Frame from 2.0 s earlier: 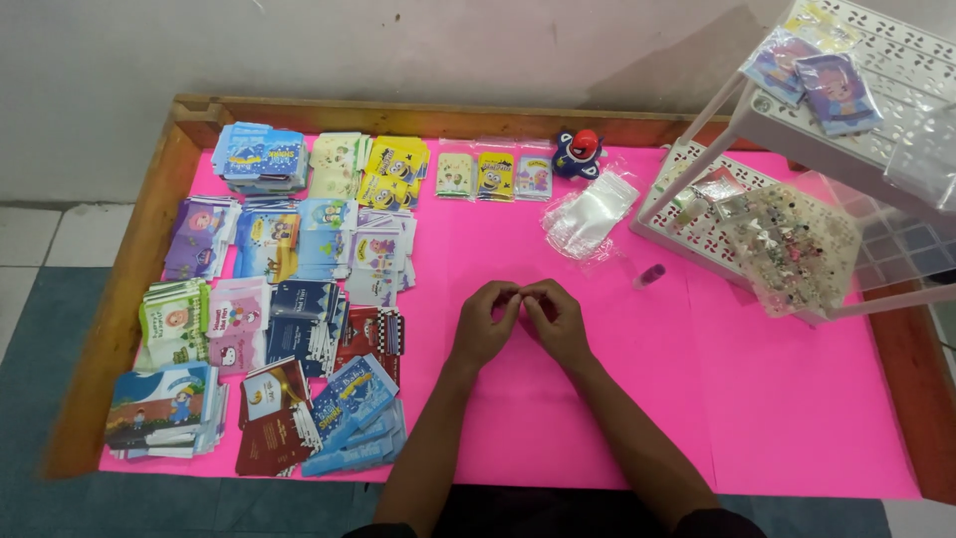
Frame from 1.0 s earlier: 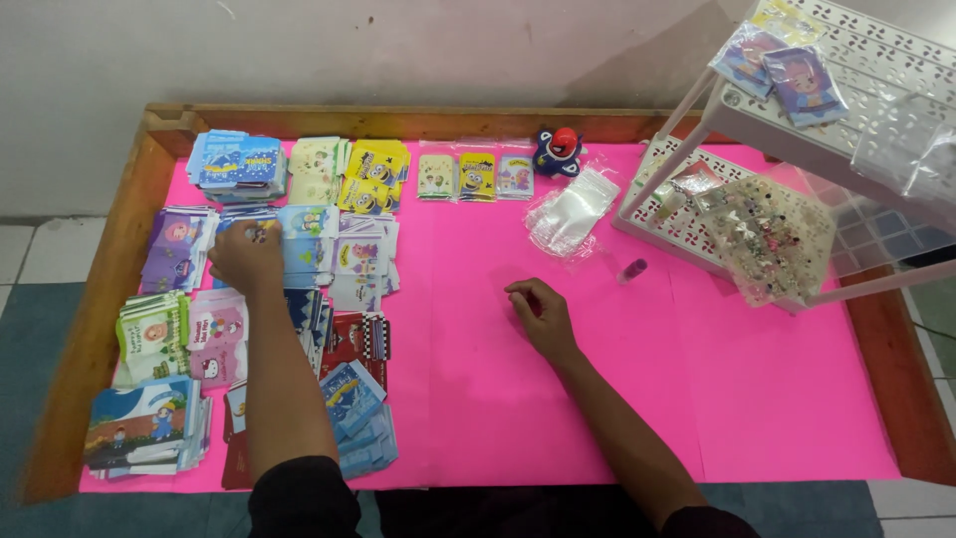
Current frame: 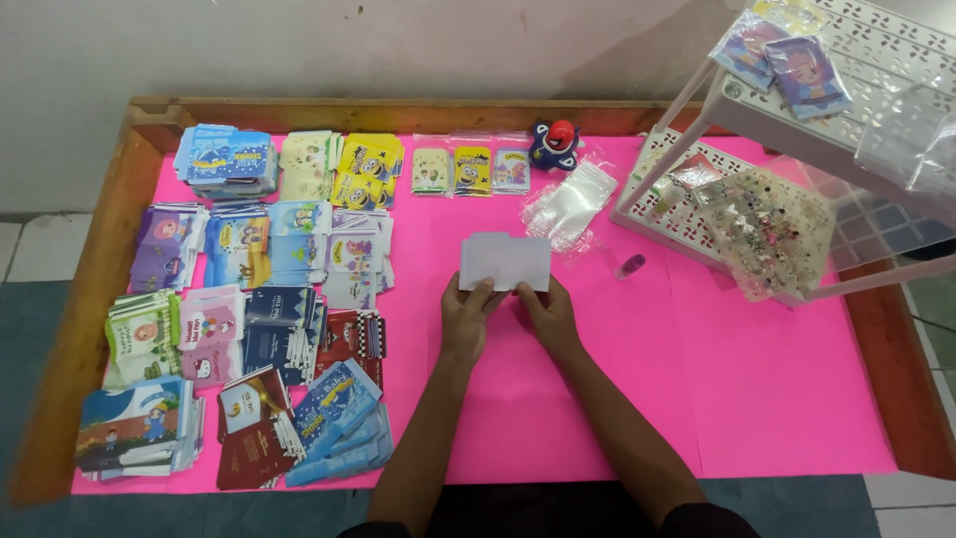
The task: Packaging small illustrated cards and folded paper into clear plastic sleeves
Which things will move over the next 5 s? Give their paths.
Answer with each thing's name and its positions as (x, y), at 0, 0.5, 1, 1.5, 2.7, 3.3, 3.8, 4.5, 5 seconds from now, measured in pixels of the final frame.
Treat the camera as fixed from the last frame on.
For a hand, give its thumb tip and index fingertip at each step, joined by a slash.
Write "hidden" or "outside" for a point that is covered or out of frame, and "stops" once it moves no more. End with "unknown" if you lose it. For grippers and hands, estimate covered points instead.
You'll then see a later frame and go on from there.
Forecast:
blue and yellow illustrated paper envelope: (505, 263) (510, 295) (497, 283) stops
left hand: (491, 279)/(481, 271) (493, 300)/(481, 276) (488, 293)/(460, 268) (492, 320)/(495, 312) (511, 320)/(496, 308) (518, 316)/(498, 309) (513, 312)/(504, 316) (505, 314)/(500, 315) (503, 316)/(499, 316)
right hand: (524, 288)/(516, 291) (529, 287)/(533, 268) (510, 322)/(507, 318) (502, 321)/(505, 312) (530, 315)/(533, 303) (532, 319)/(533, 306) (526, 317)/(531, 313) (523, 319)/(527, 290) (522, 320)/(529, 304)

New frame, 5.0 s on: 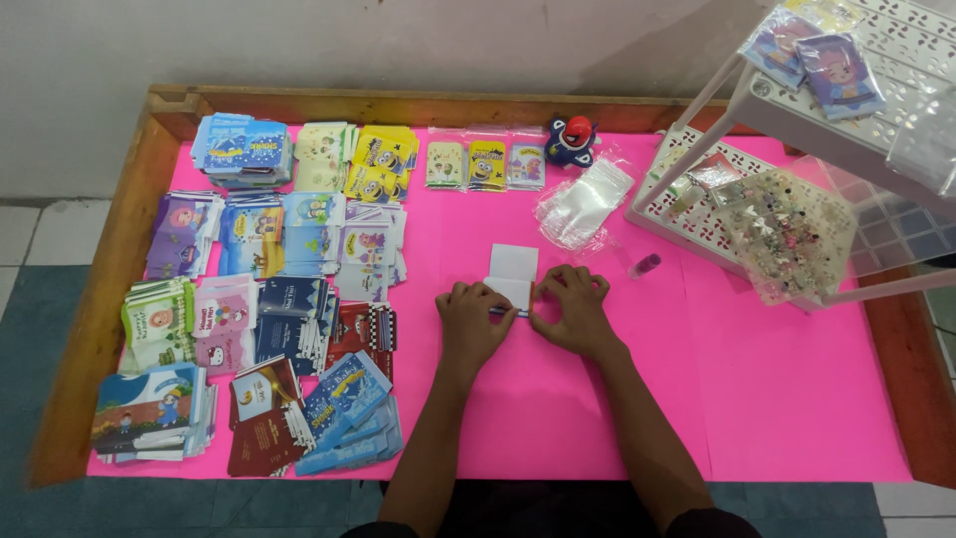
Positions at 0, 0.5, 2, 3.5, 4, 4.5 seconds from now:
small purple glue stick: (645, 266) (645, 266) (620, 258) (532, 320) (546, 307) (551, 296)
left hand: (511, 311)/(507, 311) (513, 311)/(509, 309) (497, 288)/(487, 280) (489, 283)/(480, 279) stops
right hand: (530, 315)/(537, 299) (531, 285)/(542, 263) (599, 261)/(616, 252) (519, 326)/(518, 311) (533, 308)/(537, 295) (537, 296)/(537, 282)

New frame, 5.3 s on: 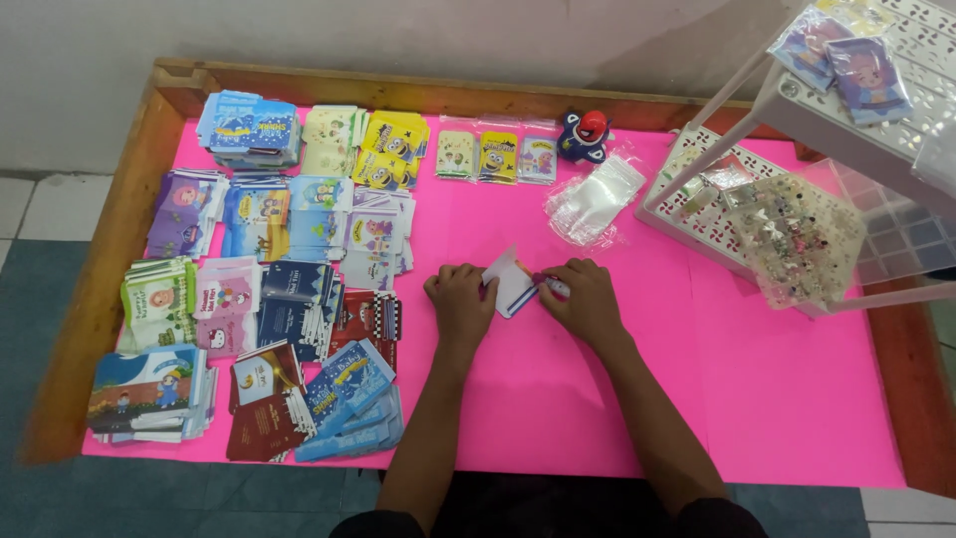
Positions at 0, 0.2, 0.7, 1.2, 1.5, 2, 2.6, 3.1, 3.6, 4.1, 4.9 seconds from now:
small purple glue stick: (553, 285) (548, 279) (586, 250) (664, 256) stops
left hand: (496, 278)/(489, 273) (497, 277)/(490, 275) (501, 276)/(491, 273) (532, 304)/(516, 254) (526, 314)/(531, 291) (523, 308)/(532, 292) (517, 302)/(518, 284) (511, 299)/(508, 280) (507, 305)/(504, 281) (513, 308)/(514, 303) (517, 283)/(527, 291)
right hand: (542, 286)/(544, 277) (534, 280)/(539, 269) (577, 258)/(580, 246) (645, 260)/(664, 247) (642, 260)/(662, 246) (603, 267)/(606, 256) (528, 303)/(530, 280) (531, 307)/(525, 282) (530, 312)/(524, 278) (526, 313)/(528, 277) (518, 310)/(528, 286)

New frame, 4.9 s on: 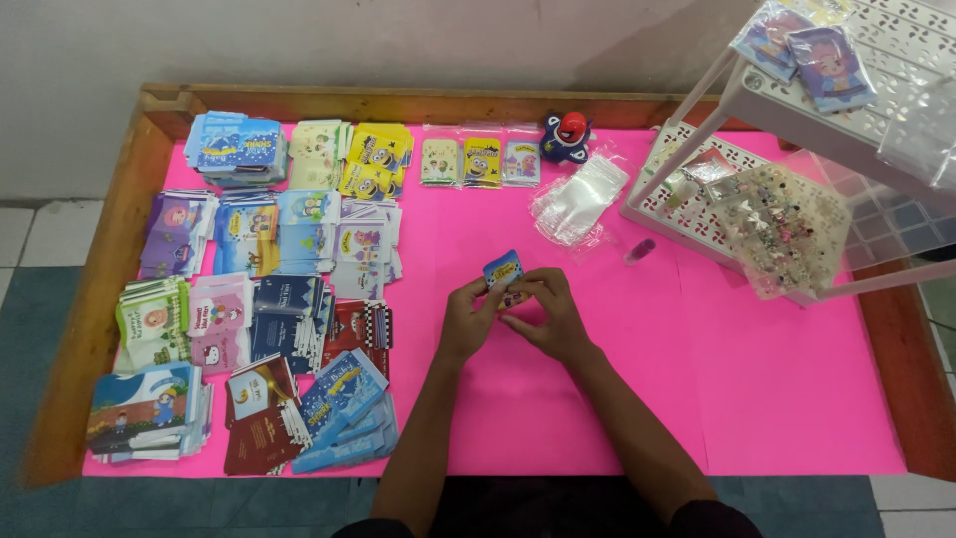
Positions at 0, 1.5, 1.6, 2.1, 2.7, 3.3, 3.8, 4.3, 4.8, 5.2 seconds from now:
blue and yellow illustrated paper envelope: (506, 278) (500, 276) (501, 276) (501, 276) (497, 275) (511, 285) (516, 287) (526, 285) (523, 287) (536, 275)
clear plastic sleeve: hidden (568, 209) (567, 208) (562, 216) (536, 246) (530, 260) (517, 272) (510, 271) (505, 274) (500, 279)
left hand: (501, 287)/(511, 294) (498, 282)/(498, 288) (499, 283)/(498, 287) (501, 283)/(500, 290) (495, 281)/(495, 287) (509, 295)/(510, 294) (512, 294)/(512, 294) (492, 286)/(482, 257) (499, 286)/(486, 259) (504, 290)/(495, 268)
right hand: (503, 313)/(511, 289) (556, 240)/(555, 237) (562, 236)/(559, 233) (547, 246)/(547, 244) (550, 261)/(547, 259) (554, 260)/(549, 248) (527, 286)/(529, 277) (538, 281)/(541, 285) (538, 283)/(536, 280) (554, 272)/(555, 272)

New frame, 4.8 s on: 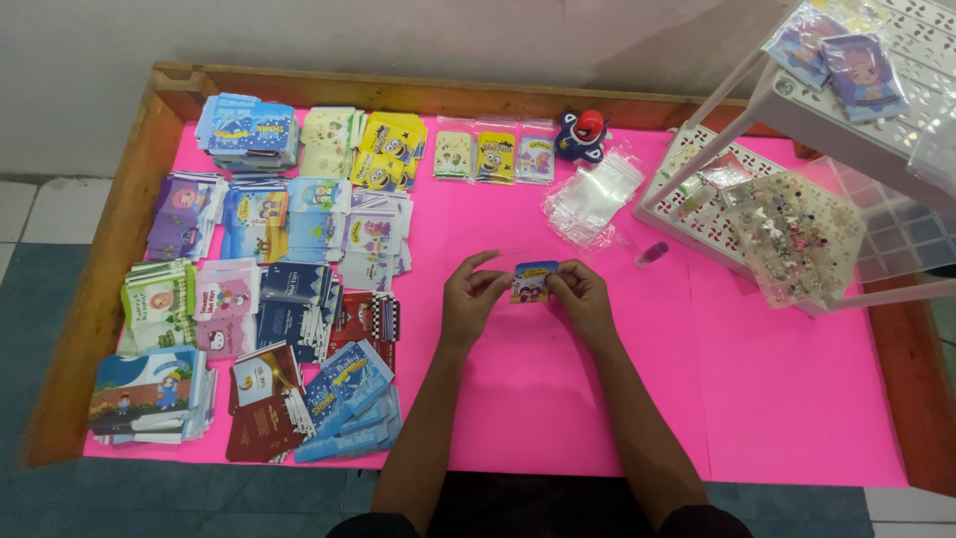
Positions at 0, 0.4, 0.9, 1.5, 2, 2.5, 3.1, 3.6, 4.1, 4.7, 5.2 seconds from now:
blue and yellow illustrated paper envelope: (533, 282) (547, 272) (545, 255) (544, 254) (548, 253) (548, 255) (529, 276) (518, 302) (526, 287) (524, 268) (520, 262)
clear plastic sleeve: (515, 269) (510, 273) (519, 289) (522, 296) (523, 297) (523, 297) (521, 297) (518, 296) (529, 280) (526, 259) (522, 253)
left hand: (510, 281)/(497, 253) (515, 285)/(507, 263) (529, 296)/(520, 274) (528, 296)/(521, 275) (529, 296)/(521, 271) (522, 288)/(519, 271) (517, 282)/(518, 273) (514, 280)/(515, 267) (521, 287)/(519, 273) (507, 275)/(507, 267) (501, 273)/(500, 271)
right hand: (549, 280)/(547, 277) (565, 269)/(567, 269) (564, 257)/(566, 260) (562, 256)/(560, 259) (562, 253)/(562, 253) (562, 254)/(565, 255) (551, 264)/(554, 245) (525, 291)/(530, 273) (542, 274)/(547, 265) (534, 284)/(539, 288) (530, 289)/(534, 277)

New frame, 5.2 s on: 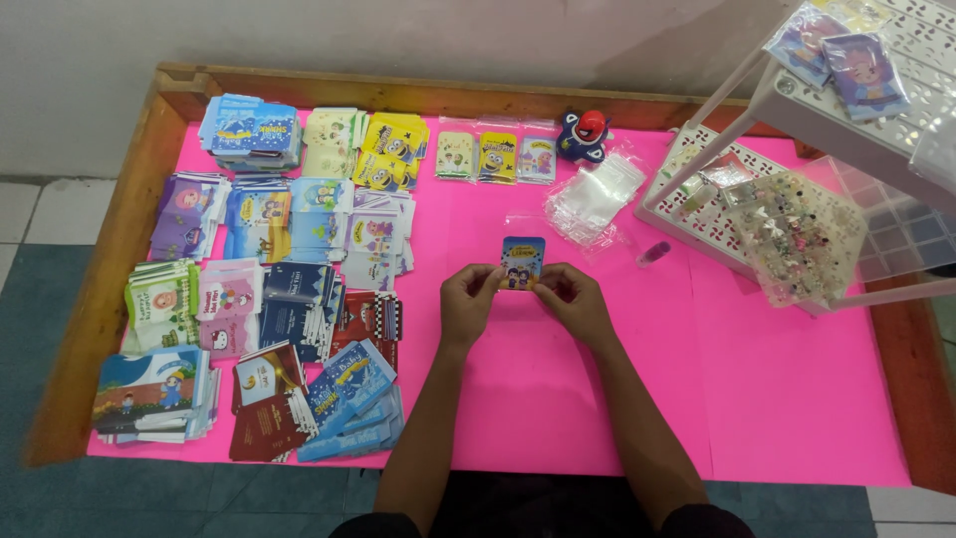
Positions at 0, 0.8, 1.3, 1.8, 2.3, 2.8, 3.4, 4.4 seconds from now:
blue and yellow illustrated paper envelope: (521, 263) (477, 172) (449, 158) stops
clear plastic sleeve: (523, 254) (478, 164) (449, 151) stops
left hand: (502, 274)/(501, 272) (475, 274)/(485, 260) (472, 274)/(481, 263) (483, 270)/(493, 261) (505, 281)/(514, 274) (509, 285)/(519, 281) (513, 282)/(516, 281) (389, 325)/(366, 314)
right hand: (531, 290)/(535, 278) (491, 196)/(491, 190) (451, 175)/(457, 163) (472, 181)/(467, 168) (519, 291)/(511, 285) (529, 289)/(519, 284) stops

